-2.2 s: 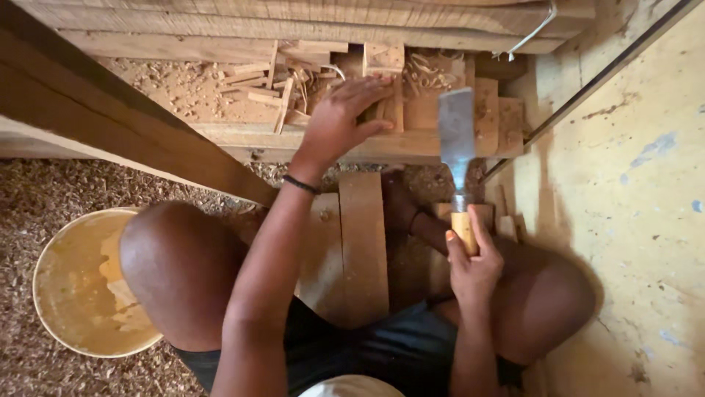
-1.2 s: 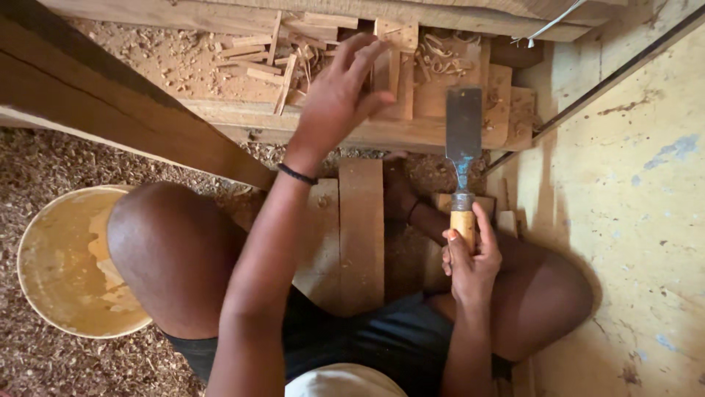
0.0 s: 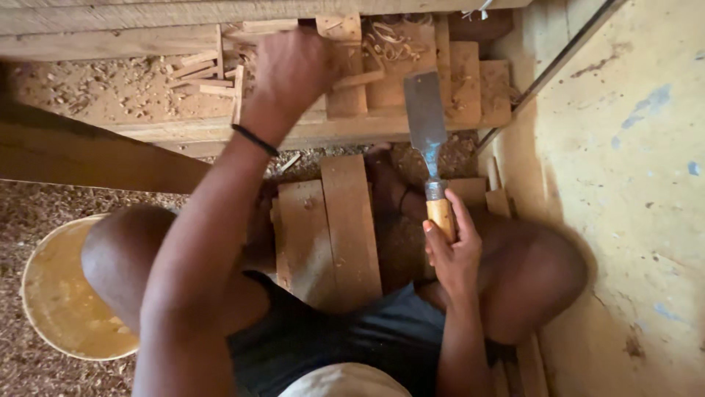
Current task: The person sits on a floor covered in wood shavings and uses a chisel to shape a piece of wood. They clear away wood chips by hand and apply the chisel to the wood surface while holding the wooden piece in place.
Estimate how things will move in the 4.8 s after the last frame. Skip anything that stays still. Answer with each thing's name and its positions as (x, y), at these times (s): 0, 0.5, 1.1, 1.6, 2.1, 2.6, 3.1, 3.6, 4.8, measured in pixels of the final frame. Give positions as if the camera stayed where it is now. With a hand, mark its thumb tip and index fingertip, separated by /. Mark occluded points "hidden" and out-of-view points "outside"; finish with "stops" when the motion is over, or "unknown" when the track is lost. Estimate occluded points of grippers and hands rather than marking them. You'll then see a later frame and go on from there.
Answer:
wide chisel with wooden handle: (432, 158) (430, 157) (431, 165) (436, 170) (432, 162) (435, 158) (434, 165) (432, 164) (443, 182)
thin wooden strip: (357, 81) hidden hidden hidden (79, 275) hidden hidden hidden hidden
thin wooden strip: hidden hidden hidden hidden hidden hidden hidden (235, 51) (341, 77)
left hand: (332, 58)/(319, 69) (354, 40)/(336, 46) (334, 175)/(320, 172) (274, 201)/(258, 207) (76, 285)/(79, 285) (252, 134)/(256, 124) (227, 59)/(201, 53) (241, 54)/(235, 70) unknown
right hand: (425, 223)/(445, 192) (423, 225)/(445, 192) (428, 230)/(448, 197) (428, 235)/(450, 198) (423, 228)/(448, 194) (424, 222)/(450, 188) (427, 231)/(449, 196) (425, 228)/(447, 194) (452, 251)/(468, 217)

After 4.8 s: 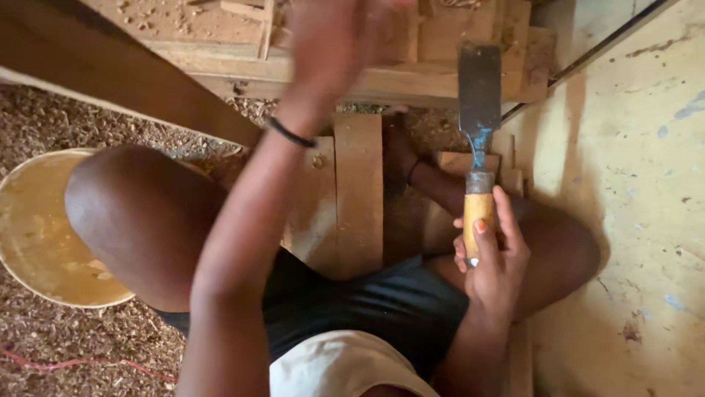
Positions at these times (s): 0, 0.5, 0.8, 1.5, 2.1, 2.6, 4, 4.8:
wide chisel with wooden handle: (478, 149) (436, 165) (433, 156) (420, 148) (417, 115) (413, 102) (466, 150) (434, 149)
right hand: (478, 221)/(497, 188) (455, 236)/(463, 198) (456, 226)/(464, 188) (436, 216)/(445, 178) (425, 179)/(435, 141) (434, 169)/(438, 131) (470, 219)/(485, 184) (456, 217)/(463, 179)

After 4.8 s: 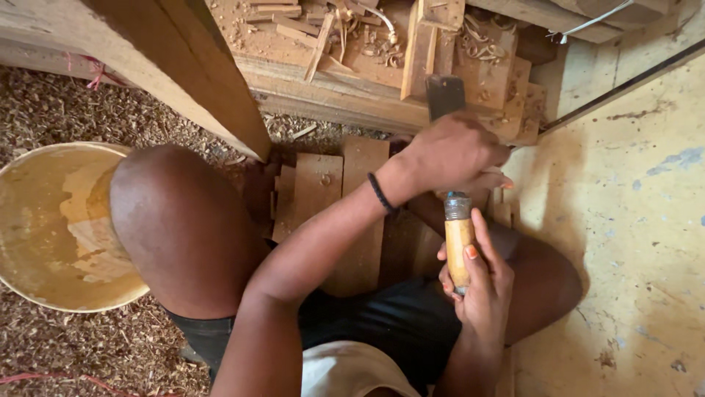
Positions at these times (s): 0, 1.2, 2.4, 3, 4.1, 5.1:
wide chisel with wooden handle: (454, 182) (486, 186) (462, 191) (450, 185) (440, 162) (443, 166)
left hand: (507, 186)/(484, 165) (439, 92)/(435, 73) (521, 196)/(503, 173) (509, 173)/(472, 166) (492, 160)/(462, 145) (495, 157)/(480, 150)
right hand: (471, 246)/(475, 212) (492, 245)/(499, 215) (483, 256)/(480, 222) (464, 243)/(466, 210) (449, 220)/(454, 188) (455, 225)/(459, 192)

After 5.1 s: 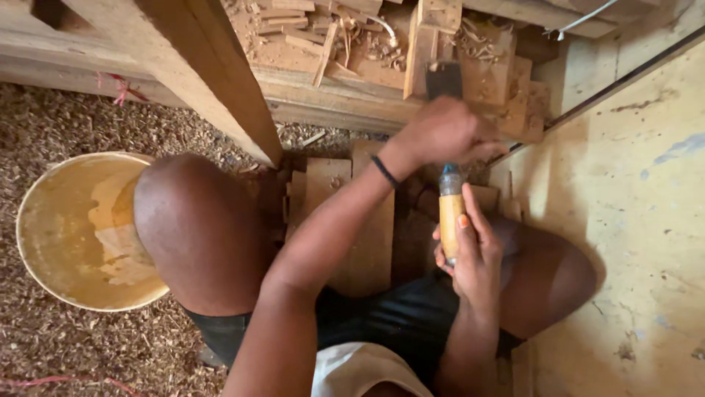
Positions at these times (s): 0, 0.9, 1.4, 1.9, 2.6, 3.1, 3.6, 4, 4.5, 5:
wide chisel with wooden handle: (448, 161) (456, 140) (501, 156) (498, 152) (503, 157) (504, 154) (502, 154) (493, 156) stops
thin wooden strip: (434, 46) (434, 46) (434, 46) (431, 57) (403, 70) (397, 11) hidden hidden hidden hidden
left hand: (499, 150)/(484, 144) (483, 133)/(486, 117) (443, 98)/(421, 64) (435, 85)/(417, 64) (393, 73)/(402, 77) (371, 14)/(382, 33) outside outside (294, 27)/(294, 14) (313, 17)/(309, 19)
right hand: (462, 218)/(465, 186) (476, 193)/(475, 162) (491, 210)/(508, 186) (478, 200)/(498, 180) (491, 200)/(504, 180) (490, 199)/(506, 179) (488, 198)/(506, 178) (478, 196)/(499, 177) (480, 196)/(500, 177) (472, 196)/(496, 177)

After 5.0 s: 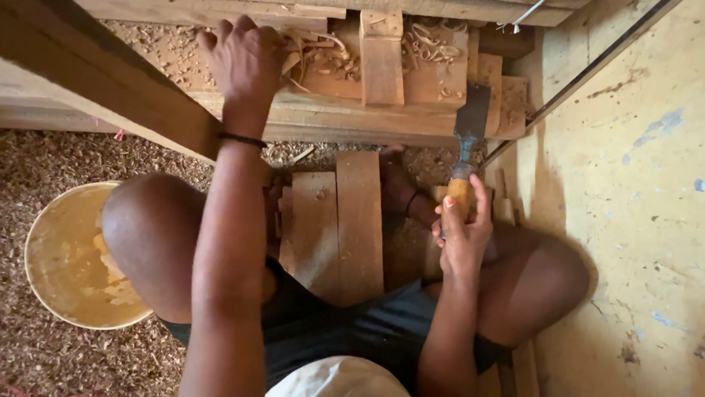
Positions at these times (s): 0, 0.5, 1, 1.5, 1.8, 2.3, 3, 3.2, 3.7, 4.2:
wide chisel with wooden handle: (465, 157) (463, 154) (463, 154) (462, 158) (460, 156) (477, 154) (457, 152) (456, 150) (453, 150) (446, 151)
short wooden strip: hidden hidden (301, 6) (389, 80) (382, 77) (383, 70) (387, 76) (388, 71) hidden hidden
long pale wooden offcut: (290, 62) (285, 60) (279, 65) (272, 72) stops
left hand: (275, 41)/(272, 43) (281, 42)/(276, 36) (298, 13)/(292, 5) (382, 81)/(383, 73) (372, 75)/(380, 69) (365, 59)/(365, 30) (388, 94)/(385, 64) (384, 85)/(387, 63) (380, 58)/(366, 61) (385, 45)/(366, 51)
right hand: (446, 197)/(472, 176) (441, 197)/(468, 175) (441, 198)/(468, 175) (441, 200)/(466, 178) (440, 200)/(465, 179) (453, 201)/(482, 179) (437, 204)/(464, 178) (435, 205)/(463, 178) (432, 205)/(460, 178) (425, 206)/(451, 179)

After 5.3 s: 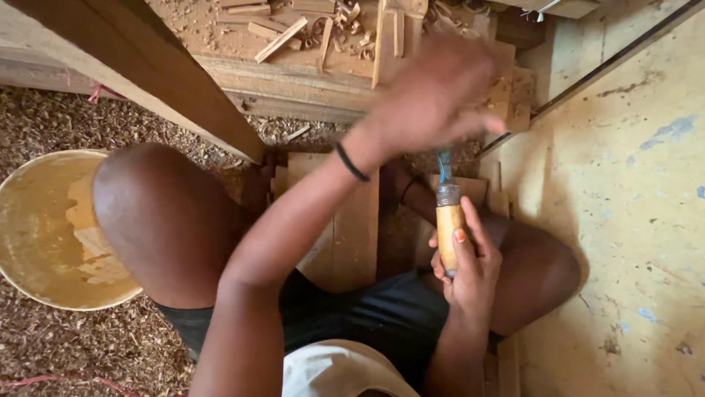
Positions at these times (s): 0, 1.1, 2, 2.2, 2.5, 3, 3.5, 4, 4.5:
wide chisel with wooden handle: (445, 168) (426, 161) (405, 131) (407, 121) (434, 131) (432, 164) (424, 162) (429, 167) (425, 163)
left hand: (496, 124)/(488, 69) (478, 147)/(455, 140) (460, 109)/(436, 106) (464, 93)/(442, 90) (496, 136)/(462, 119) (494, 167)/(459, 159) (485, 160)/(448, 154) (493, 169)/(453, 161) (489, 158)/(449, 154)
right hand: (459, 229)/(463, 198) (449, 221)/(449, 191) (402, 185)/(406, 155) (405, 171)/(406, 142) (445, 184)/(442, 155) (453, 220)/(446, 191) (442, 217)/(436, 190) (452, 224)/(443, 196) (448, 218)/(440, 190)

